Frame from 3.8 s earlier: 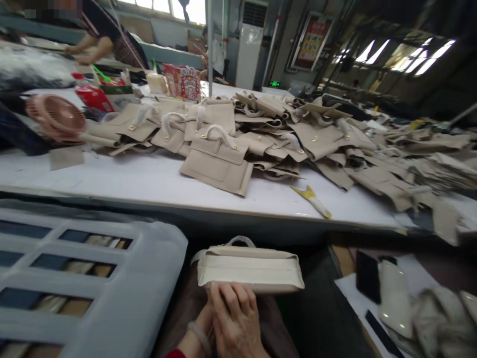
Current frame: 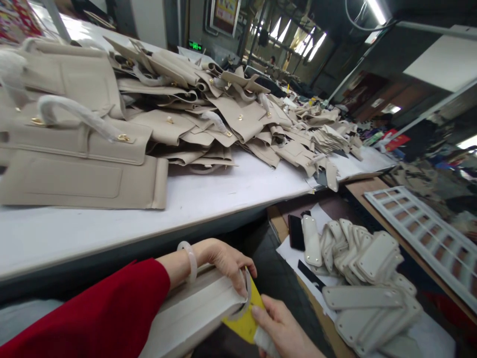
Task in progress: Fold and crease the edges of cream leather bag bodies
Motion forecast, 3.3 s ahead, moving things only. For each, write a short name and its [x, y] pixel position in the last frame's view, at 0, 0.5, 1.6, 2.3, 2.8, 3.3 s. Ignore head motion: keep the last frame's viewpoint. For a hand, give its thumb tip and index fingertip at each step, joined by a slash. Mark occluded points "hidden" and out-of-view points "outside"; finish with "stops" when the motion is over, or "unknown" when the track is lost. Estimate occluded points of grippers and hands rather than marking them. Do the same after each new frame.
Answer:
cream leather bag body: [195, 316] [197, 308] [204, 327] [219, 306] [212, 309] [213, 308]
yellow notched scraper: [251, 318] [245, 317] [260, 308] [223, 252] [261, 250] [239, 259]
left hand: [244, 303]/[257, 279] [244, 299]/[257, 270] [238, 269]/[234, 277] [235, 267]/[223, 288] [234, 270]/[227, 281] [232, 270]/[232, 249]
right hand: [250, 305]/[249, 319] [245, 302]/[242, 315] [267, 311]/[243, 324] [221, 254]/[214, 266] [263, 253]/[260, 256] [236, 246]/[248, 248]

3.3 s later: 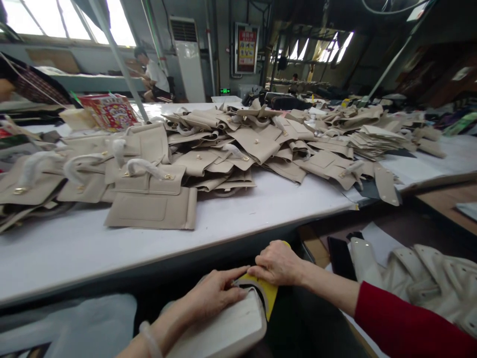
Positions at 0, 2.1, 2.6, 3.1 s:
cream leather bag body: [224, 330] hidden hidden [165, 352]
yellow notched scraper: [265, 285] [148, 314] [147, 319] [144, 325]
right hand: [250, 269]/[266, 272] [101, 337]/[141, 305] [99, 355]/[139, 314] [100, 350]/[142, 315]

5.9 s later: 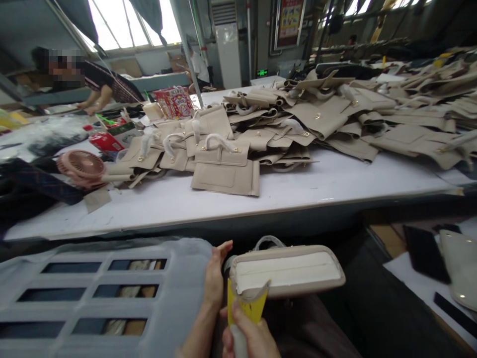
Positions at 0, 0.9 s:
cream leather bag body: [287, 272] [299, 269]
yellow notched scraper: [243, 310] [261, 300]
left hand: [230, 249]/[240, 249] [254, 246]/[249, 261]
right hand: [236, 297]/[223, 317] [254, 288]/[236, 321]

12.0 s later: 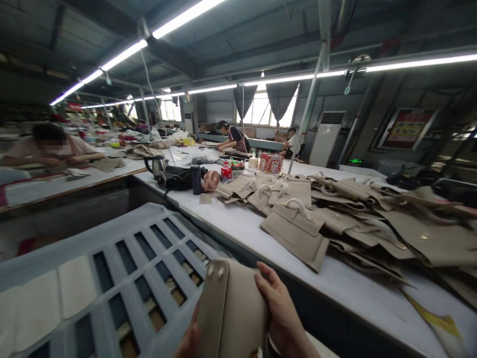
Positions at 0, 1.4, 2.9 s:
cream leather bag body: [231, 313] [215, 338] [300, 335]
left hand: [211, 305]/[214, 282] [193, 355]/[200, 332] unknown

